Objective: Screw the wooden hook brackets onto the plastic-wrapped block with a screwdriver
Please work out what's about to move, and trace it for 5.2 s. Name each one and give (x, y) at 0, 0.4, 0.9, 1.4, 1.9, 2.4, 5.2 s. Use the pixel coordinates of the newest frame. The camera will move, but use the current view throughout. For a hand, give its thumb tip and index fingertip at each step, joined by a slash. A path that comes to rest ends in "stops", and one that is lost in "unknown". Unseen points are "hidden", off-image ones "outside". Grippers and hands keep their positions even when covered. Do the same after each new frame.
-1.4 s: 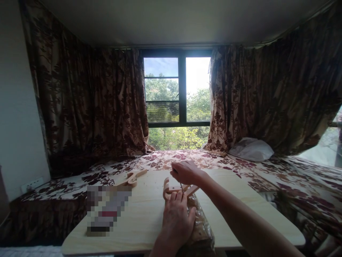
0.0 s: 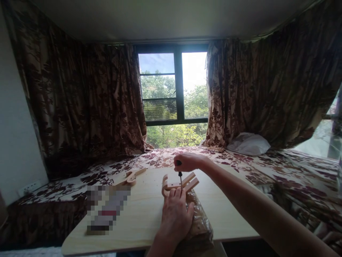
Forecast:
left hand: (192, 201)/(187, 189) (191, 202)/(187, 190) (191, 202)/(187, 190) (191, 202)/(187, 189) (192, 202)/(188, 190) (192, 202)/(188, 190) (179, 228)/(175, 208)

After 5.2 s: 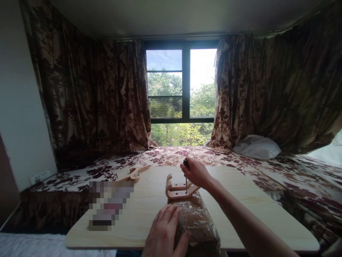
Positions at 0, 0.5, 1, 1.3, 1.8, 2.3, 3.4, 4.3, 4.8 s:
left hand: (183, 232)/(179, 210) (184, 237)/(181, 212) (185, 239)/(182, 214) (185, 237)/(183, 211) (186, 239)/(184, 213) (185, 239)/(183, 213) (186, 234)/(183, 209) (193, 213)/(193, 196) (196, 208)/(199, 187)

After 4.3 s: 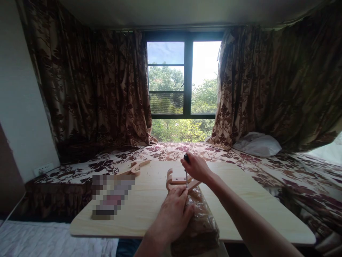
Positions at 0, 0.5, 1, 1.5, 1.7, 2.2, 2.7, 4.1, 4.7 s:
left hand: (192, 207)/(193, 190) (195, 201)/(199, 182) (197, 198)/(190, 185) (197, 200)/(190, 185) (197, 201)/(189, 185) (198, 199)/(192, 186) stops
right hand: (182, 162)/(184, 158) (180, 161)/(183, 158) (180, 162)/(181, 159) (179, 164)/(179, 160) (177, 166)/(177, 163) (180, 165)/(180, 161) stops

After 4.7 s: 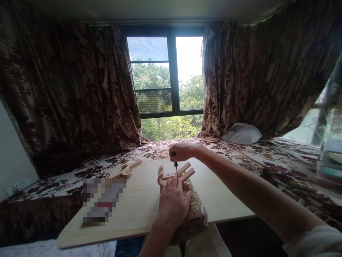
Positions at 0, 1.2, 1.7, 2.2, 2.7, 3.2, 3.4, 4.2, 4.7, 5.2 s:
black-handled screwdriver: (176, 163) (191, 183) (177, 180) (188, 184) (189, 180) (204, 185) (199, 178) (194, 175) stops
plastic-wrapped block: (191, 206) (182, 206) (170, 191) (165, 178) stops
wooden hook bracket: (177, 179) (173, 182) (175, 170) (166, 168) (167, 178) (169, 180) (170, 178) (168, 174) stops
wooden hook bracket: (173, 174) (173, 174) (176, 158) (167, 155) (169, 163) (172, 165) (170, 163) (168, 161) stops
left hand: (189, 190)/(182, 179) (159, 199)/(154, 195) (161, 183)/(148, 169) (159, 178)/(154, 163) (160, 188)/(155, 168) (160, 189)/(157, 169) (160, 188)/(156, 169) (159, 187)/(156, 167) (164, 176)/(144, 158) (169, 173)/(159, 160)
right hand: (172, 162)/(171, 159) (198, 184)/(190, 186) (183, 181)/(178, 180) (195, 185)/(190, 185) (195, 185)/(191, 178) (195, 184)/(196, 179) (188, 174)/(190, 167) (185, 170)/(184, 173) stops

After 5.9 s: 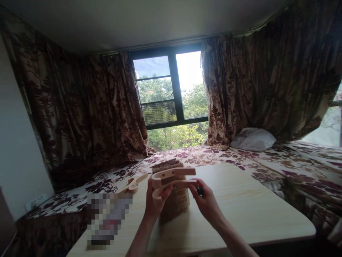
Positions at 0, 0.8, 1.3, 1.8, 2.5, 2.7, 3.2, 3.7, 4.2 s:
black-handled screwdriver: (199, 190) (194, 206) (190, 197) (190, 196) (187, 200) (190, 201) stops
left hand: (172, 186)/(164, 176) (169, 184)/(160, 175) (169, 185)/(160, 174) (170, 185)/(161, 174) (171, 187)/(160, 175) stops
right hand: (190, 184)/(189, 186) (201, 213)/(195, 204) (195, 205)/(190, 198) (196, 205)/(191, 198) (193, 209)/(185, 205) (194, 206)/(189, 201) (193, 206)/(189, 201) stops

